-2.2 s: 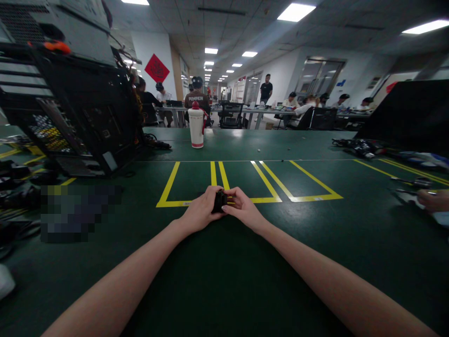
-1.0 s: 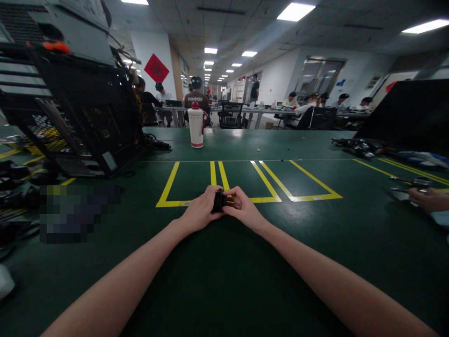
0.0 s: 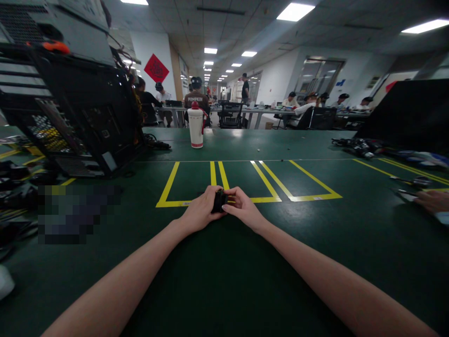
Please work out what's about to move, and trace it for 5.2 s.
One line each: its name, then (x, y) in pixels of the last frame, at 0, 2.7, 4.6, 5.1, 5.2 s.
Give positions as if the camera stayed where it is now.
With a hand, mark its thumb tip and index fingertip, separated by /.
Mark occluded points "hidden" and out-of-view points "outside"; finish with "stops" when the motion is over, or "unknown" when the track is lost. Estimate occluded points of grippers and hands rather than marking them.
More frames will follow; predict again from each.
black computer mouse: (218, 201) hidden (187, 253) (222, 204) (222, 205)

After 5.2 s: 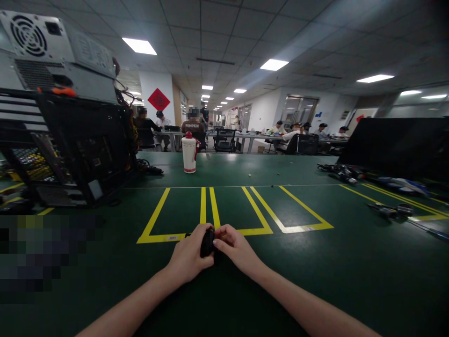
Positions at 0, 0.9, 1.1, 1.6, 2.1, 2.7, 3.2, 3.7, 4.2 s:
black computer mouse: (207, 242) (206, 253) stops
left hand: (211, 253)/(214, 228) (209, 264)/(214, 233) (208, 263)/(213, 234) (209, 263)/(215, 234) (208, 264)/(214, 235) (208, 263)/(214, 235) (208, 264)/(214, 235) stops
right hand: (216, 241)/(214, 237) (213, 258)/(211, 242) (212, 259)/(209, 242) (212, 255)/(210, 241) (213, 258)/(209, 248) (213, 257)/(210, 243) (210, 261)/(209, 242) (211, 258)/(208, 240) (212, 251)/(210, 240)

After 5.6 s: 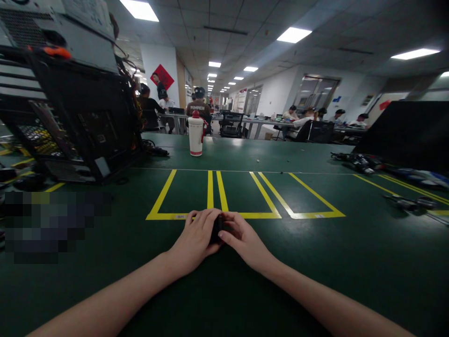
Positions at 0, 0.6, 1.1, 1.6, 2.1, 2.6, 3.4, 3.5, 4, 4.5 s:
right hand: (221, 234)/(218, 218) (221, 236)/(220, 220) (222, 234)/(220, 225) (221, 234)/(221, 225) (221, 236)/(219, 224) (222, 235)/(220, 225) (223, 237)/(222, 226) (223, 237)/(222, 228) (224, 239)/(222, 226) (225, 234)/(221, 222)

